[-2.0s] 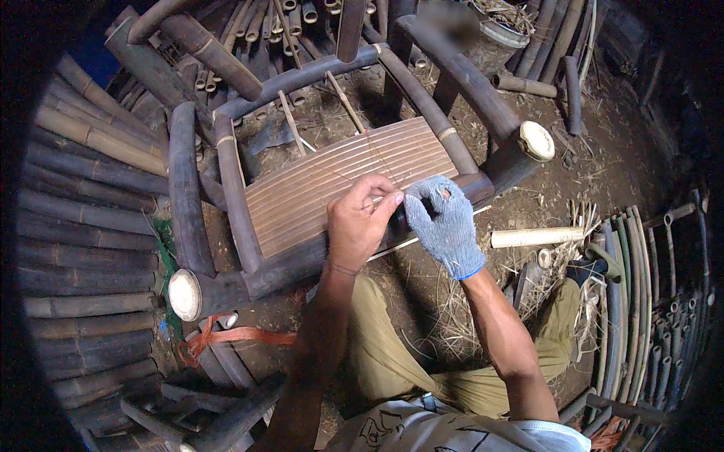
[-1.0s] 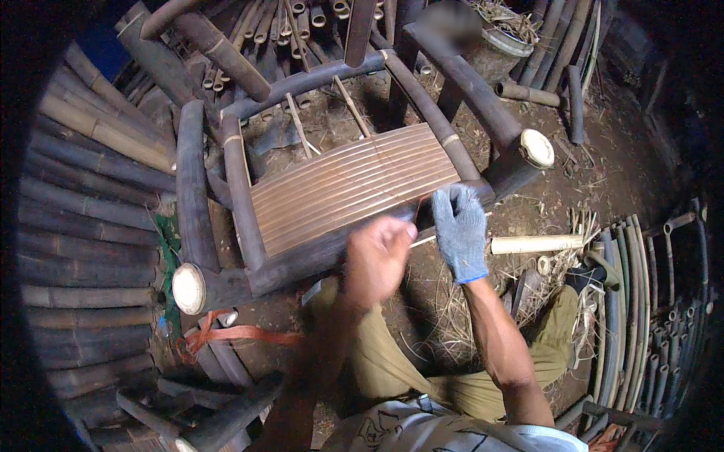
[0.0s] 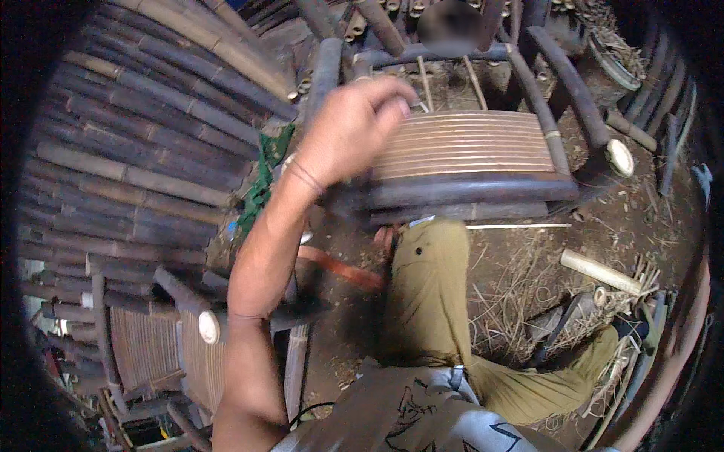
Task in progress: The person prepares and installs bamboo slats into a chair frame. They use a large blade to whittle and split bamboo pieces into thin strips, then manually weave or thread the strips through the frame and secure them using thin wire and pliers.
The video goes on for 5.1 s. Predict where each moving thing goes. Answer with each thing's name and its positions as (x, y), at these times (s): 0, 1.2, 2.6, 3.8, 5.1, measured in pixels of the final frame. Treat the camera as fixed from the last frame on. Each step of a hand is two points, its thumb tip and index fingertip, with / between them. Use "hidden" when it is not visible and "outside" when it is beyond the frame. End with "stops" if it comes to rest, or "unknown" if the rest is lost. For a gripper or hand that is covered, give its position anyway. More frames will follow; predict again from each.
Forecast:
thin copper-colored wire: hidden (518, 263) (529, 220) (530, 319) (578, 293)
left hand: (398, 115)/(399, 105) (355, 261)/(355, 259) (205, 38)/(203, 43) (526, 330)/(516, 329) (588, 306)/(587, 304)

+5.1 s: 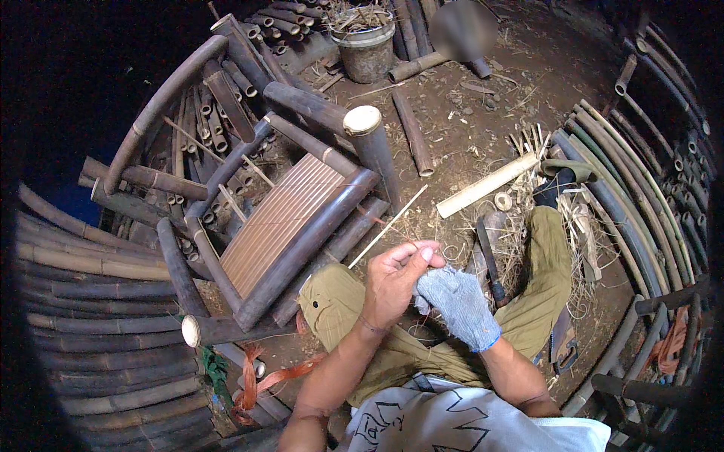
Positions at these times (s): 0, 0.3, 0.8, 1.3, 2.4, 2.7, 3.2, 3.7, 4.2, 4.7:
thin copper-colored wire: (416, 246) (402, 244) (432, 240) (432, 257) (436, 255) (435, 250) (422, 255) (412, 255) (330, 259) (306, 229)
left hand: (425, 249)/(436, 244) (396, 223)/(413, 216) (412, 242)/(423, 239) (432, 272)/(438, 274) (426, 271)/(439, 265) (422, 270)/(437, 266) (419, 300)/(408, 261) (407, 265)/(412, 248) (325, 263)/(331, 258) (290, 239)/(296, 238)
right hand: (421, 295)/(418, 292) (417, 306)/(415, 303) (453, 260)/(457, 233) (434, 250)/(429, 240) (443, 241)/(438, 237) (450, 235)/(438, 226) (430, 260)/(427, 255) (415, 267)/(417, 258) (392, 244)/(393, 222) (310, 214)/(321, 206)

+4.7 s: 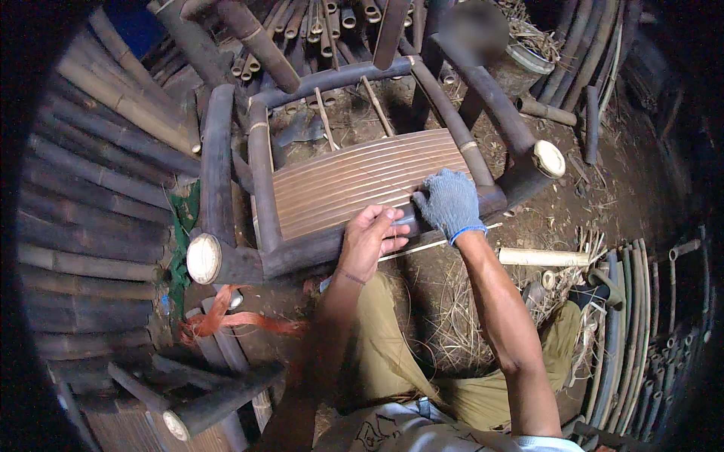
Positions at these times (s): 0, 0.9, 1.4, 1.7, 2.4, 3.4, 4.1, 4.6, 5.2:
thin copper-colored wire: (407, 207) (388, 213) (393, 214) (389, 217) (375, 217) (373, 219) (368, 231) (354, 210) (361, 222)
left hand: (389, 210)/(393, 211) (381, 203)/(383, 200) (387, 214)/(385, 206) (386, 219)/(384, 212) (368, 211)/(371, 209) (370, 226)/(371, 220) (362, 245)/(368, 233) (350, 219)/(349, 210) (353, 224)/(357, 221)
right hand: (418, 193)/(431, 191) (398, 216)/(398, 230) (405, 209)/(406, 224) (401, 210)/(397, 224) (391, 209)/(384, 214) (380, 222)/(381, 216) (377, 240)/(379, 235) (361, 218)/(361, 210) (378, 218)/(374, 200)

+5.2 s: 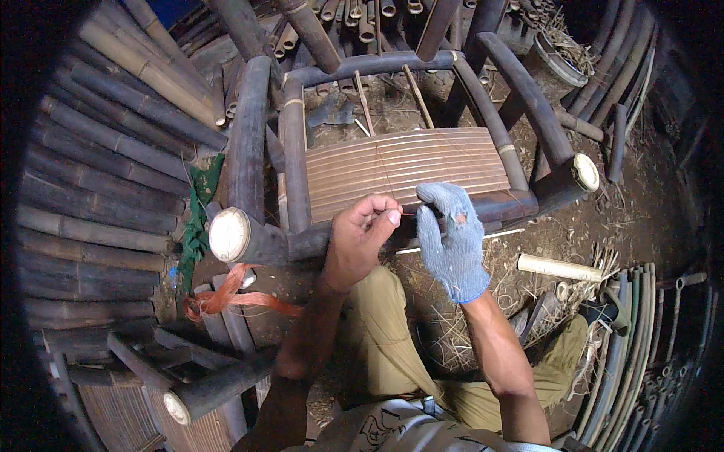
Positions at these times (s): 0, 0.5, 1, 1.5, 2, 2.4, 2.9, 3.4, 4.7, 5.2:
thin copper-colored wire: (405, 211) (405, 210) (407, 214) (403, 200) (402, 205) (407, 216) (462, 225) (401, 115) (455, 166) (479, 179)
left hand: (395, 213)/(399, 210) (392, 214)/(394, 212) (401, 222)/(401, 214) (396, 209)/(394, 203) (390, 207)/(394, 205) (399, 222)/(401, 223) (429, 236)/(427, 209) (348, 121)/(347, 121) (367, 132)/(367, 137) (366, 139)/(364, 142)
right hand: (425, 210)/(423, 190) (421, 212)/(425, 205) (421, 214)/(418, 208) (409, 213)/(412, 209) (417, 220)/(420, 206) (422, 210)/(430, 211) (486, 248)/(482, 231) (465, 74)/(464, 74) (645, 216)/(632, 232) unknown

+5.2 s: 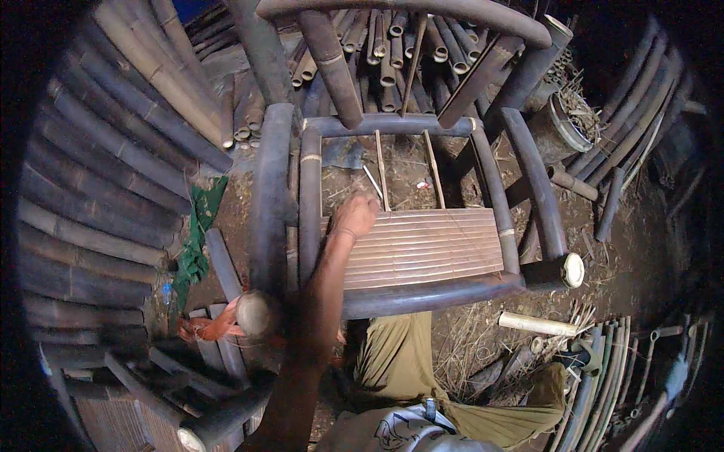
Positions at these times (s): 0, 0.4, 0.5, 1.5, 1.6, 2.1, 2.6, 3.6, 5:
thin copper-colored wire: (475, 255) (393, 239) (394, 238) (396, 245) (394, 245) hidden hidden hidden hidden
machete with wooden handle: hidden hidden hidden hidden hidden hidden hidden (503, 374) (555, 390)
left hand: (377, 205)/(374, 205) (383, 214)/(378, 216) (383, 216)/(379, 218) (388, 218)/(385, 224) (384, 218)/(383, 223) (389, 234)/(394, 211) (375, 229)/(359, 224) (408, 337)/(402, 324) (531, 390)/(549, 361)
right hand: (677, 364)/(678, 361) (409, 234)/(426, 225) (400, 227)/(416, 223) (392, 264)/(403, 273) (411, 261)/(417, 272) (469, 254)/(464, 256) (443, 207)/(449, 220) (502, 392)/(504, 393) (530, 397)/(534, 385)

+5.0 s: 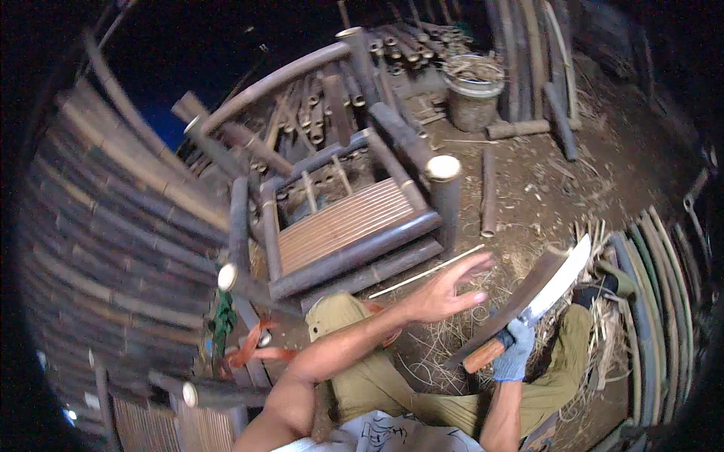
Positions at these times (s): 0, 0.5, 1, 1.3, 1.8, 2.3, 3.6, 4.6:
machete with wooden handle: (541, 301) (530, 287) (494, 294) (491, 298) (495, 304) (501, 349) (497, 313) (526, 271)
small pale bamboo sliver: hidden (485, 256) (476, 296) (477, 307) (482, 312) (480, 302) (479, 326) (523, 270)
left hand: (473, 301)/(480, 262) (484, 268)/(480, 251) (476, 304)/(475, 291) (475, 313)/(476, 301) (482, 318)/(482, 307) (481, 311)/(479, 294) (478, 332)/(483, 322) (519, 262)/(524, 246)
right hand: (508, 321)/(510, 306) (516, 328)/(535, 304) (486, 354)/(494, 335) (481, 359)/(491, 339) (484, 365)/(493, 345) (492, 409)/(502, 387) (490, 376)/(493, 361) (519, 318)/(530, 317)

